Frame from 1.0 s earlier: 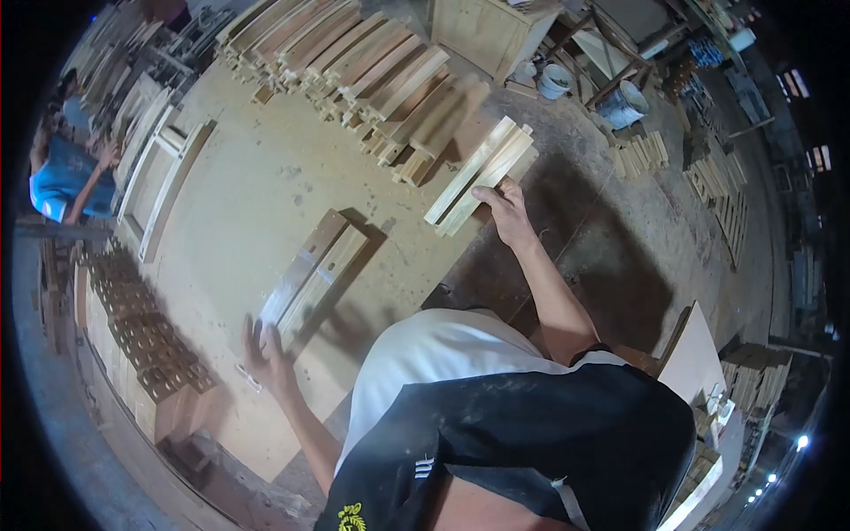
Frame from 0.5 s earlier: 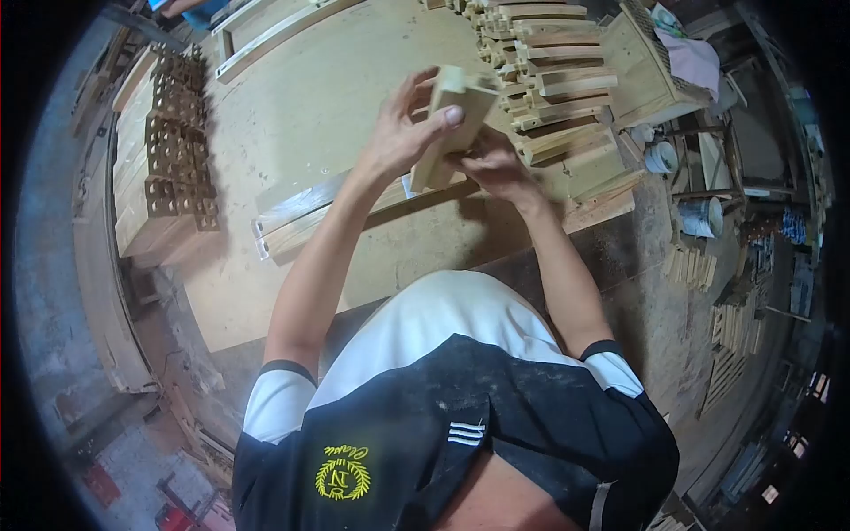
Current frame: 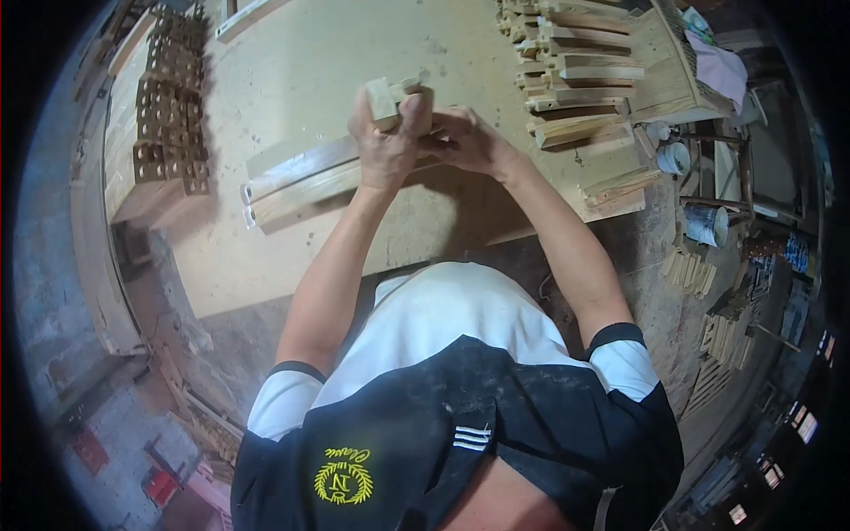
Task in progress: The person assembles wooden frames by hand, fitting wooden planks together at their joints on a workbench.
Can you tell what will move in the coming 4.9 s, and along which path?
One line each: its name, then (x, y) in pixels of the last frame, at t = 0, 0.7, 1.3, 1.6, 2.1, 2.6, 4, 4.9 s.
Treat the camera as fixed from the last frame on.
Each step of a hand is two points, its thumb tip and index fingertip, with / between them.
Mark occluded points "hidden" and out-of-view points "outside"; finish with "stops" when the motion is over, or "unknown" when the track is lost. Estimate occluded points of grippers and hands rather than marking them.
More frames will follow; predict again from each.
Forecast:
short grooved wooden rail with tenons: (396, 106) (412, 139) (419, 137) stops
short grooved wooden rail with tenons: hidden hidden (168, 222) (164, 242) (218, 256) (200, 195) (223, 221) (223, 221)
long wooden plank with mortises: (329, 158) (329, 158) (329, 158) (329, 158) (329, 158) (329, 158) (302, 156) (263, 158)
left hand: (418, 93)/(403, 90) (377, 214)/(310, 153) (223, 312)/(218, 305) (193, 302)/(208, 281) (210, 260)/(218, 252) (154, 193)/(160, 180) (177, 194)/(210, 191) (144, 239)/(143, 213)
right hand: (420, 145)/(413, 123) (440, 170)/(439, 161) (179, 216)/(173, 189) (185, 252)/(174, 237) (231, 271)/(230, 246) (227, 231)/(215, 204) (455, 88)/(458, 83) (514, 69)/(500, 45)

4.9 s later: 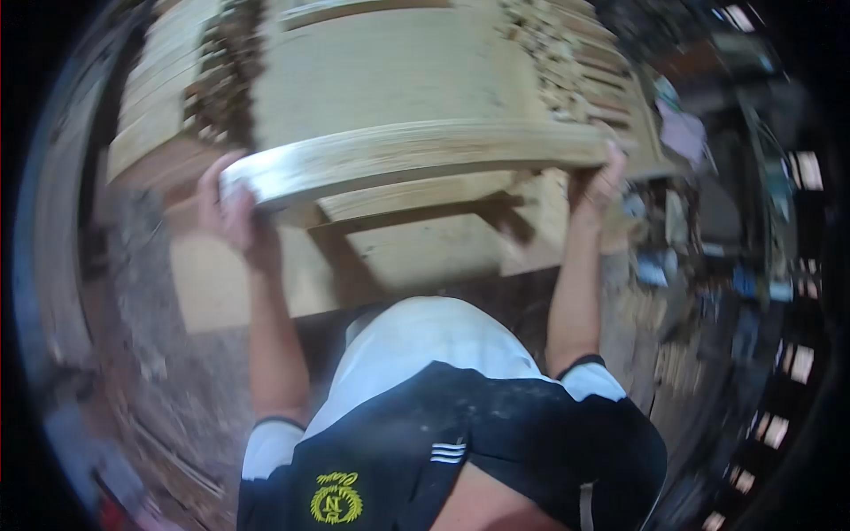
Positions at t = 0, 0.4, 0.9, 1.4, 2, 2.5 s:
short grooved wooden rail with tenons: (509, 173) (509, 173) (509, 164) (503, 157) (511, 160) (496, 154)
short grooved wooden rail with tenons: (300, 215) (300, 215) hidden hidden hidden (296, 163)
long wooden plank with mortises: (418, 149) (428, 159) (465, 132) (457, 125) (430, 141) (434, 195)
long wooden plank with mortises: (412, 199) (412, 199) (412, 199) (412, 199) (412, 199) (425, 126)
left hand: (239, 184)/(238, 153) (238, 193)/(241, 159) (514, 180)/(484, 117) (515, 173)/(483, 137) (514, 144)/(431, 144) (503, 206)/(439, 187)
right hand: (615, 145)/(601, 125) (613, 145)/(603, 129) (502, 183)/(531, 152) (512, 181)/(524, 156) (504, 179)/(517, 156) (501, 188)/(526, 157)

